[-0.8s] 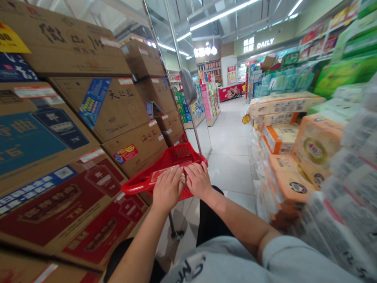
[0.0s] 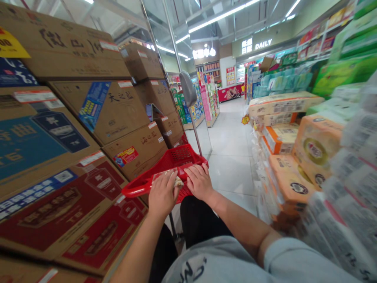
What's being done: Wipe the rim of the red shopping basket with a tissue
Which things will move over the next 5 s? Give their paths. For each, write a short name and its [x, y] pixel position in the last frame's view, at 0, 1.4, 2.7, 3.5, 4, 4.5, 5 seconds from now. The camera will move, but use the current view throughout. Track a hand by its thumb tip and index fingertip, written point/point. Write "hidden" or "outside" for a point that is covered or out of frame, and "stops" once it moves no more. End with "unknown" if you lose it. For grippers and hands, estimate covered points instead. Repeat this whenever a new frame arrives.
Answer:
crumpled white tissue: [178, 182] [171, 181] [178, 180] [177, 179] [177, 182] [181, 182] [168, 178]
left hand: [176, 185]/[177, 172] [168, 180]/[168, 170] [174, 180]/[175, 169] [172, 180]/[173, 171] [171, 181]/[172, 170] [176, 178]/[178, 169] [164, 175]/[165, 170]

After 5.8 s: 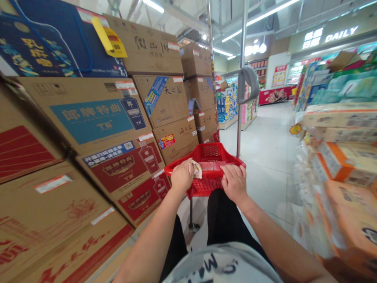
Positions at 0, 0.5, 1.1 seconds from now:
crumpled white tissue: [196, 169] [192, 169] [208, 172]
left hand: [193, 165]/[194, 160] [188, 167]/[189, 162] [204, 170]/[205, 162]

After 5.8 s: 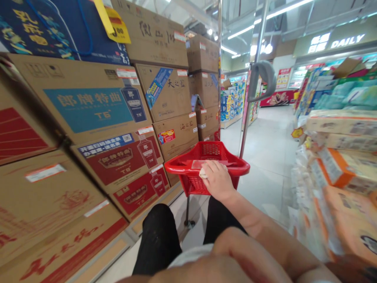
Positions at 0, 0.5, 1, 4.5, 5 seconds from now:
red wheeled shopping basket: [209, 166] [209, 166] [210, 166] [196, 170] [195, 172]
crumpled white tissue: [203, 173] [196, 169] [204, 176] [183, 173] [189, 165]
right hand: [206, 175]/[203, 165] [197, 172]/[197, 160] [205, 169]/[202, 165] [186, 176]/[187, 170] [191, 167]/[196, 165]

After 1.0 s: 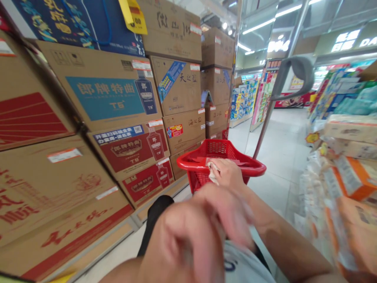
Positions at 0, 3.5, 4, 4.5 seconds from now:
red wheeled shopping basket: [219, 164] [204, 166] [203, 168] [206, 163]
crumpled white tissue: [212, 173] [191, 167] [197, 161] [194, 165]
right hand: [214, 166]/[210, 161] [195, 171]/[195, 165] [199, 163]/[204, 162] [196, 170]/[196, 162]

